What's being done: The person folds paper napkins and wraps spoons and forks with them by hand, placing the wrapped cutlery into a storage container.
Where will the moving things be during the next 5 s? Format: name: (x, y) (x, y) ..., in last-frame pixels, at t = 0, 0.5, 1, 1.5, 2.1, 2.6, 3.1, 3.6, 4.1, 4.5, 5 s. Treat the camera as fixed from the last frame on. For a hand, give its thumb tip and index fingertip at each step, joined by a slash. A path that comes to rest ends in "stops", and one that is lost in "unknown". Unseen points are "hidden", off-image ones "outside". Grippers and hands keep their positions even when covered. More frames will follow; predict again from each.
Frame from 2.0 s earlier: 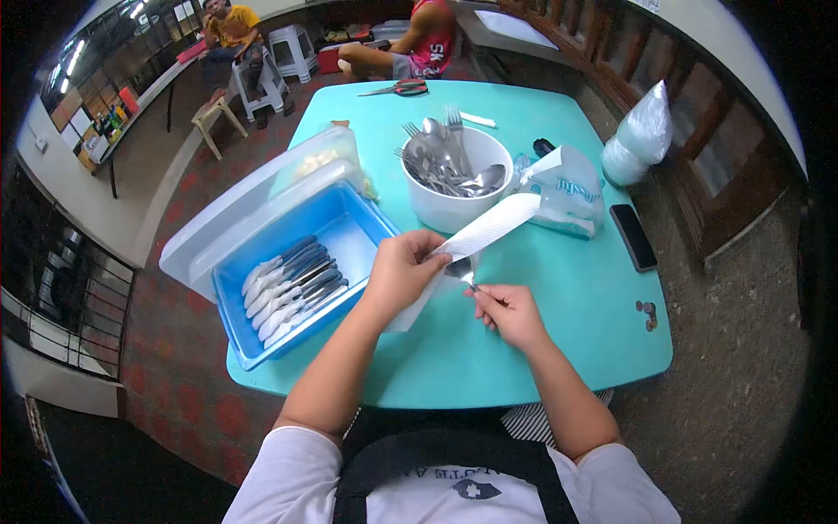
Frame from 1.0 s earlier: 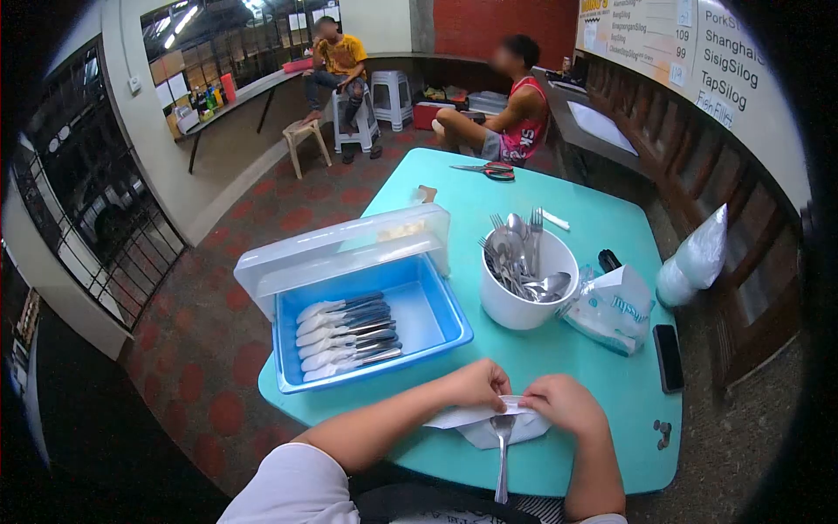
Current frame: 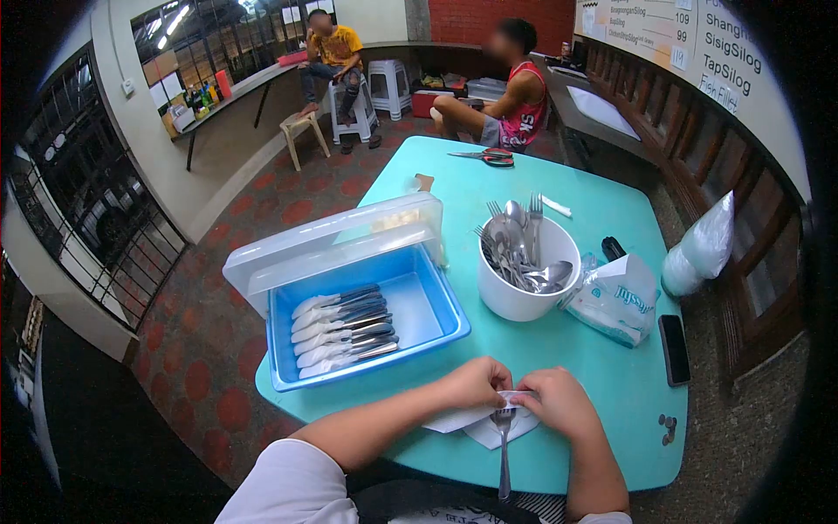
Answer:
white paper napkin: (498, 414) (491, 414) (500, 397) (509, 391) (517, 407) (513, 412) (516, 423) (515, 445) (522, 441) (531, 411) (522, 303)
metal spoon and fork pair: (504, 443) (517, 432) (527, 433) (529, 434) (532, 435) (531, 440) (548, 440) (552, 456) (563, 446) (570, 406) (546, 263)
left hand: (503, 406)/(504, 400) (503, 390)/(516, 384) (500, 374)/(510, 372) (497, 368)/(505, 368) (505, 383)/(512, 384) (509, 390)/(514, 390) (510, 398)/(514, 398) (514, 423)/(501, 423) (519, 423)/(510, 425) (519, 395)/(515, 401) (490, 311)/(494, 313)
right hand: (517, 402)/(523, 394) (524, 403)/(522, 395) (521, 412)/(522, 409) (514, 440)/(519, 435) (528, 385)/(523, 373) (524, 395)/(527, 395) (525, 405)/(531, 409) (513, 430)/(520, 433) (524, 424)/(528, 428) (554, 386)/(556, 396) (554, 348)/(547, 344)

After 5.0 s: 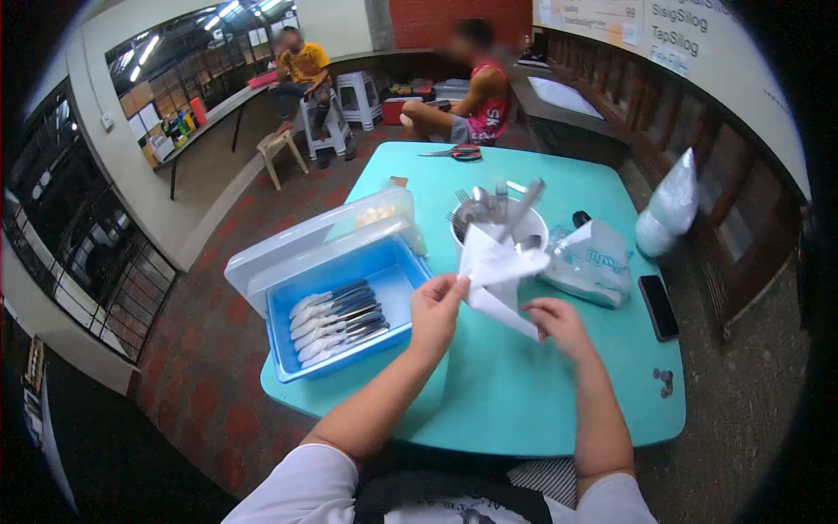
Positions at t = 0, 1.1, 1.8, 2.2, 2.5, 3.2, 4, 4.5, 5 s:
white paper napkin: (495, 272) (490, 227) (505, 262) (513, 264) (504, 257) (505, 262) (533, 298) (529, 324) (524, 361)
metal spoon and fork pair: (507, 229) (498, 193) (503, 218) (516, 231) (506, 223) (513, 229) (556, 292) (553, 328) (547, 365)
left hand: (464, 281)/(469, 283) (458, 261)/(460, 254) (478, 276)/(485, 281) (491, 279)/(497, 281) (479, 272)/(484, 272) (482, 279)/(486, 284) (517, 310)/(509, 318) (515, 334)/(508, 332) (510, 348)/(500, 349)
right hand: (533, 313)/(526, 311) (523, 268)/(495, 253) (497, 306)/(480, 293) (520, 295)/(495, 288) (535, 292)/(515, 282) (502, 316)/(495, 297) (527, 327)/(530, 323) (526, 331)/(530, 320) (515, 349)/(520, 342)

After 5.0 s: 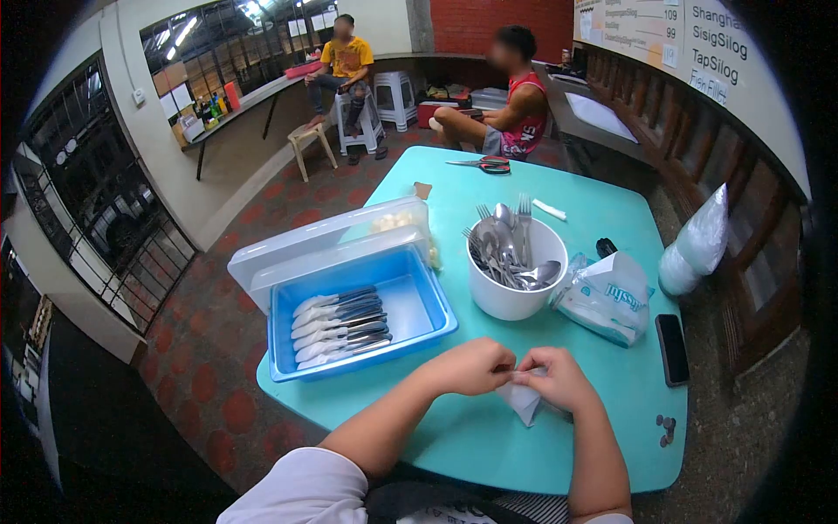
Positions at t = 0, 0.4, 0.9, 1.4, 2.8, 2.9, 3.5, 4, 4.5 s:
white paper napkin: (524, 396) (532, 392) (539, 355) (547, 327) (526, 308) (530, 309) (533, 341) (518, 355) (523, 356)
metal spoon and fork pair: (547, 402) (553, 399) (553, 366) (575, 323) (553, 301) (557, 312) (547, 338) (541, 365) (549, 356)
left hand: (511, 381)/(501, 379) (521, 378)/(512, 372) (518, 353)/(521, 341) (520, 334)/(522, 329) (506, 317)/(506, 319) (513, 324)/(512, 324) (520, 345)/(516, 340) (508, 356)/(509, 353) (502, 353)/(508, 343)
right hand: (517, 381)/(523, 374) (529, 374)/(535, 368) (577, 330)/(581, 326) (529, 342)/(500, 336) (527, 353)/(520, 336) (532, 351)/(523, 334) (528, 356)/(537, 351) (523, 369)/(527, 362) (530, 352)/(525, 343)

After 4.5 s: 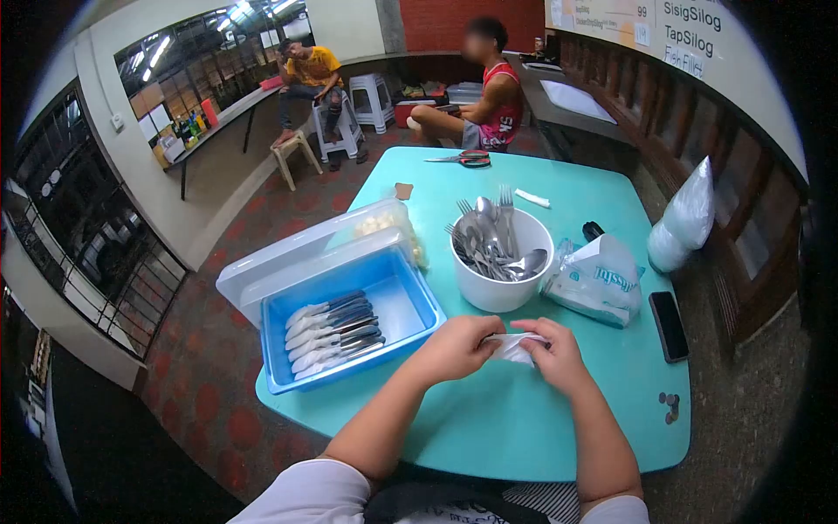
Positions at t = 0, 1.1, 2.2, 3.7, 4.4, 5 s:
left hand: (494, 346)/(499, 335) (514, 360)/(517, 328) (502, 352)/(508, 343) (499, 349)/(511, 341) (502, 365)/(502, 356) (505, 354)/(511, 344)
right hand: (523, 342)/(517, 333) (527, 351)/(526, 343) (516, 353)/(520, 355) (521, 351)/(519, 347) (514, 360)/(517, 356) (522, 356)/(527, 354)

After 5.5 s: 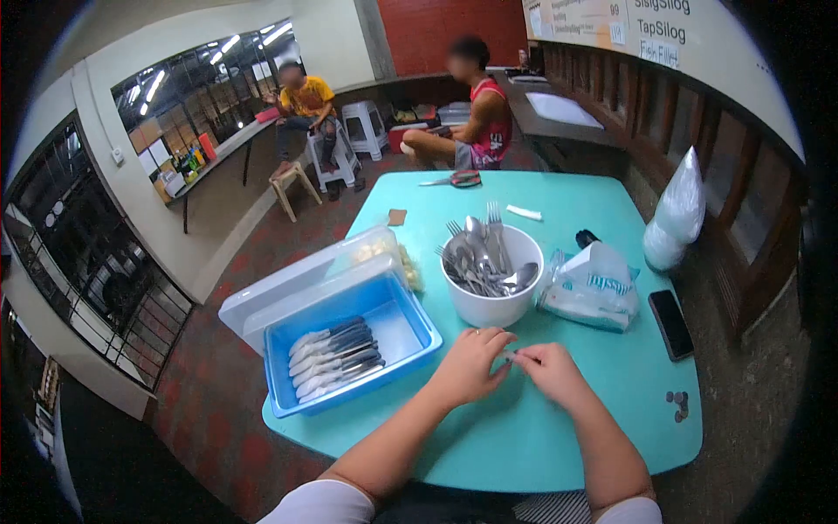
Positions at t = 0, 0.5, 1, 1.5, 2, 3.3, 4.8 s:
white paper napkin: (508, 356) (514, 360) (517, 356) (509, 361) (514, 362) (310, 376) (316, 388)
metal spoon and fork pair: (521, 358) (523, 362) (538, 356) (526, 362) (529, 363) (331, 367) (342, 379)
left hand: (507, 358)/(508, 348) (505, 364)/(508, 357) (505, 362)/(504, 350) (508, 376)/(505, 358) (504, 368)/(510, 359) (503, 437)/(514, 429) (495, 434)/(492, 429)
right hand: (517, 360)/(515, 361) (519, 364)/(519, 368) (521, 357)/(530, 359) (521, 368)/(524, 363) (522, 364)/(524, 364) (320, 365)/(319, 361) (600, 225)/(587, 197)

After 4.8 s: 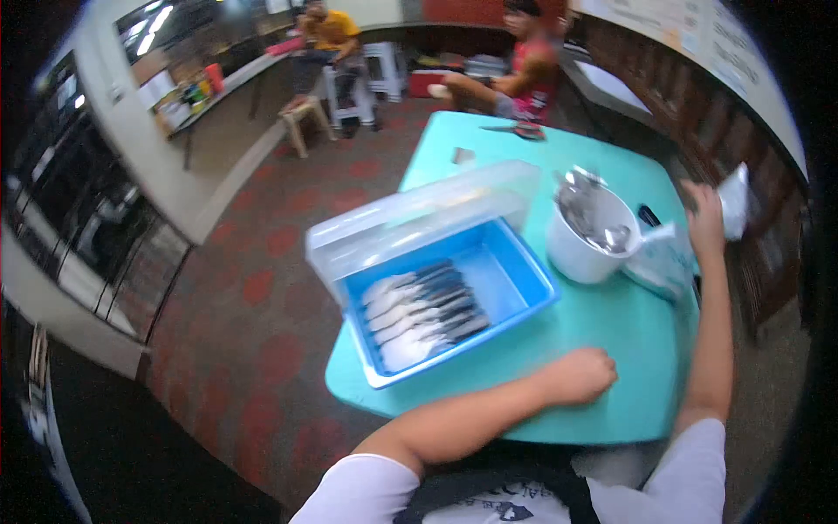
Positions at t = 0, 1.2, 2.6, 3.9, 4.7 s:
white paper napkin: (659, 234) (608, 389) (594, 359) stops
left hand: (601, 387)/(596, 383) (591, 335)/(596, 344) (565, 335)/(576, 325) (565, 331)/(579, 326) (560, 337)/(576, 339)
right hand: (692, 209)/(688, 184) (626, 347)/(627, 342) (633, 334)/(625, 328) (638, 330)/(631, 326) (639, 334)/(631, 339)

